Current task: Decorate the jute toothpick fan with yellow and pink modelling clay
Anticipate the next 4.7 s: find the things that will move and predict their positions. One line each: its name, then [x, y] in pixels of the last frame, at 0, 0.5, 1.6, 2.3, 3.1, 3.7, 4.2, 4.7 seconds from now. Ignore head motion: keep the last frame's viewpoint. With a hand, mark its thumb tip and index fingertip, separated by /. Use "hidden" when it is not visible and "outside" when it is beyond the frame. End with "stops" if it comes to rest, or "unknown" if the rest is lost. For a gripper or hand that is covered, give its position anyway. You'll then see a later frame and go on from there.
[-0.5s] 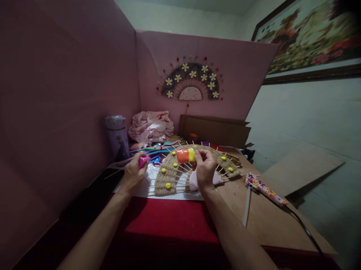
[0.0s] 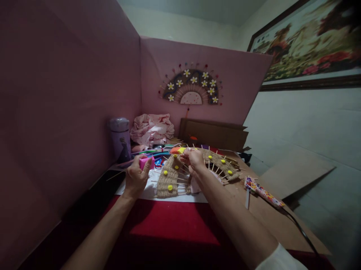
orange and yellow clay packet: [178, 151] [149, 148] stops
pink clay packet: [147, 164] [146, 164] [179, 158] [185, 158] [185, 160] [184, 154] [186, 154] [183, 156]
left hand: [151, 159]/[147, 159] [149, 160]/[147, 162] [179, 150]/[175, 158] [184, 161]/[184, 152] [181, 162]/[185, 152] [180, 157]/[183, 147] [183, 161]/[182, 166] [181, 164]/[179, 168]
right hand: [182, 151]/[185, 149] [165, 146]/[168, 145] [187, 159]/[188, 163] [191, 158]/[190, 163] [192, 159]/[192, 163] [189, 158]/[190, 161] [187, 164]/[185, 167] [185, 164]/[184, 168]

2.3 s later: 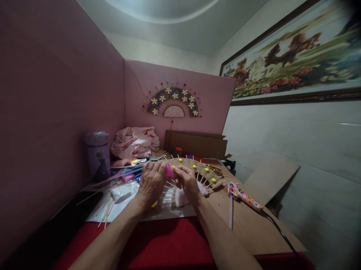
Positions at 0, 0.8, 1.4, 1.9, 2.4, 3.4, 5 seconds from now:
left hand: [168, 174]/[168, 164] [165, 175]/[168, 164] [163, 170]/[166, 159] [167, 173]/[166, 179] [165, 177]/[163, 182] stops
right hand: [174, 169]/[174, 174] [174, 170]/[175, 174] [172, 170]/[174, 172] [171, 176]/[169, 179] [168, 176]/[168, 181] [173, 175]/[174, 178] [168, 178]/[163, 178]

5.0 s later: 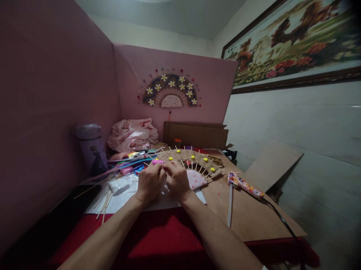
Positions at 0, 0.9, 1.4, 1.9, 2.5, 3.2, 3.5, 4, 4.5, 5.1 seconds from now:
pink clay packet: [157, 163] [155, 160] [158, 161] [159, 161] [152, 157] [151, 158] [160, 162] stops
left hand: [161, 168]/[161, 175] [157, 155]/[152, 156] [158, 157]/[155, 156] [159, 158]/[155, 156] [149, 153]/[145, 154] [149, 152]/[146, 154] [159, 157]/[155, 157] [160, 157]/[156, 157] [161, 158]/[156, 157] [168, 161]/[160, 158]
right hand: [166, 169]/[160, 170] [178, 164]/[171, 162] unknown

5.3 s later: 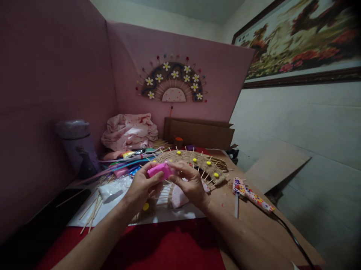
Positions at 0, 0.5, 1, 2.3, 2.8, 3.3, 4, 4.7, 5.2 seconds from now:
left hand: [167, 171]/[160, 170] [170, 173]/[165, 174] [166, 171]/[163, 172] [166, 170]/[160, 169] [168, 170]/[162, 172] [167, 170]/[162, 172] [166, 170]/[161, 173] [161, 166]/[160, 172] [161, 166]/[161, 171]
right hand: [168, 176]/[166, 165] [170, 178]/[169, 175] [167, 183]/[165, 167] [165, 185]/[165, 175] [169, 184]/[166, 171] [167, 183]/[170, 182] [167, 181]/[164, 169] [165, 187]/[163, 170] [163, 191]/[161, 179]

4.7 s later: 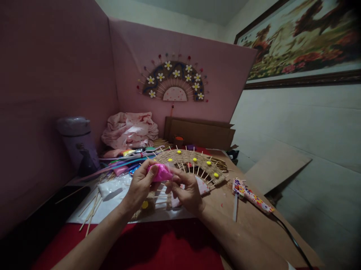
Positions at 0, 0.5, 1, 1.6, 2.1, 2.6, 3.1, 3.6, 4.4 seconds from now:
left hand: [161, 164]/[159, 171] [160, 164]/[161, 169] [163, 171]/[165, 170] [162, 168]/[161, 168] [163, 166]/[161, 169] [161, 169]/[163, 170] [161, 165]/[159, 167] [165, 168]/[163, 170] [159, 168]/[159, 168]
right hand: [164, 185]/[162, 169] [163, 189]/[161, 178] [171, 171]/[168, 173] [174, 174]/[165, 168] [173, 180]/[163, 169] [167, 181]/[161, 172] [166, 182]/[162, 169] [169, 188]/[166, 182] [163, 183]/[162, 170]

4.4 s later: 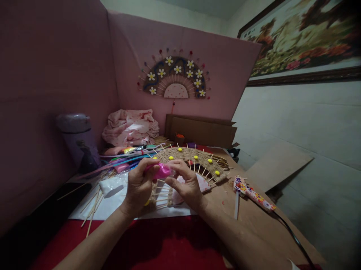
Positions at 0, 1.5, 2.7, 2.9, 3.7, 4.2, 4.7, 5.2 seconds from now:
right hand: [164, 181]/[163, 168] [176, 174]/[166, 179] [172, 174]/[170, 163] [172, 174]/[170, 163] [171, 175]/[167, 166] [168, 179]/[163, 176] [169, 178]/[162, 171] [170, 179]/[164, 172]

